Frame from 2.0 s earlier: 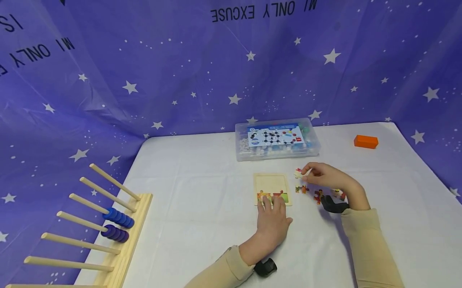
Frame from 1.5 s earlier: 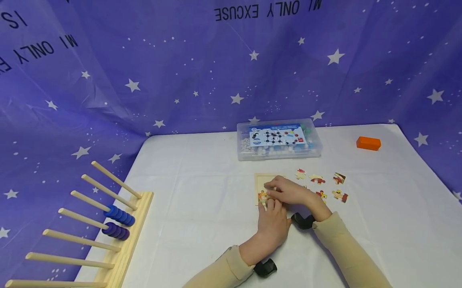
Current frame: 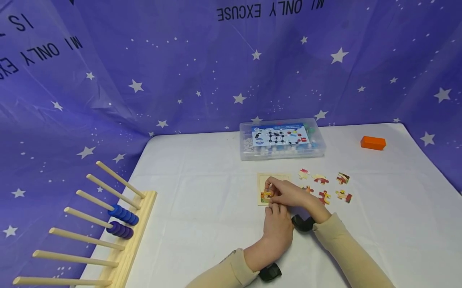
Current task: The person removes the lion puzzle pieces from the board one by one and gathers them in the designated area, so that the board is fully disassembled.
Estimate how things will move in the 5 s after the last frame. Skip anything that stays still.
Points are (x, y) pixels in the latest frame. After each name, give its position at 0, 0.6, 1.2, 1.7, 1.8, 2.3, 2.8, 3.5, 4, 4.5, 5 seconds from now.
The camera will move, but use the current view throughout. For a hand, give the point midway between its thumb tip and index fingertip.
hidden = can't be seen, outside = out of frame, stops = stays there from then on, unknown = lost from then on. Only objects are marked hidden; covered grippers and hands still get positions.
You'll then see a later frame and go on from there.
orange and green corner puzzle piece: (266, 196) (266, 196) (265, 197) (275, 191) (280, 192) (308, 214) (307, 220) stops
right hand: (268, 196) (264, 195) (262, 194) (273, 188) (280, 189) (309, 212) (308, 219) (299, 209) (276, 197) stops

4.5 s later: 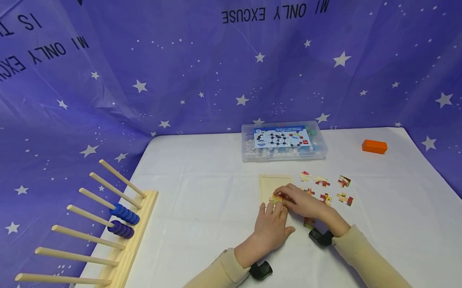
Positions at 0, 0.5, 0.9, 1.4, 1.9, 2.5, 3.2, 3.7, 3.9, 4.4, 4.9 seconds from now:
yellow and green edge puzzle piece: (277, 198) (278, 199) (278, 199) (279, 198) (283, 197) (320, 209) (324, 217) (327, 221) stops
right hand: (277, 199) (280, 198) (281, 198) (281, 197) (287, 195) (324, 208) (329, 216) (331, 218) (332, 217) (311, 200) (284, 200)

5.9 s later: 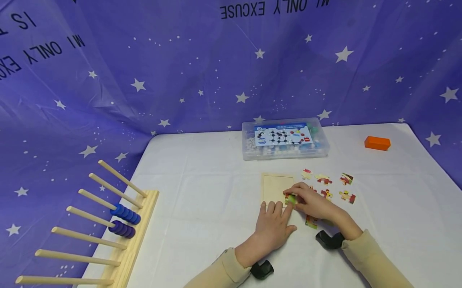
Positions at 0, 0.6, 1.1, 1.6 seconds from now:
red and green corner puzzle piece: (291, 198) (291, 199) (310, 202) hidden
right hand: (288, 201) (290, 200) (309, 202) unknown

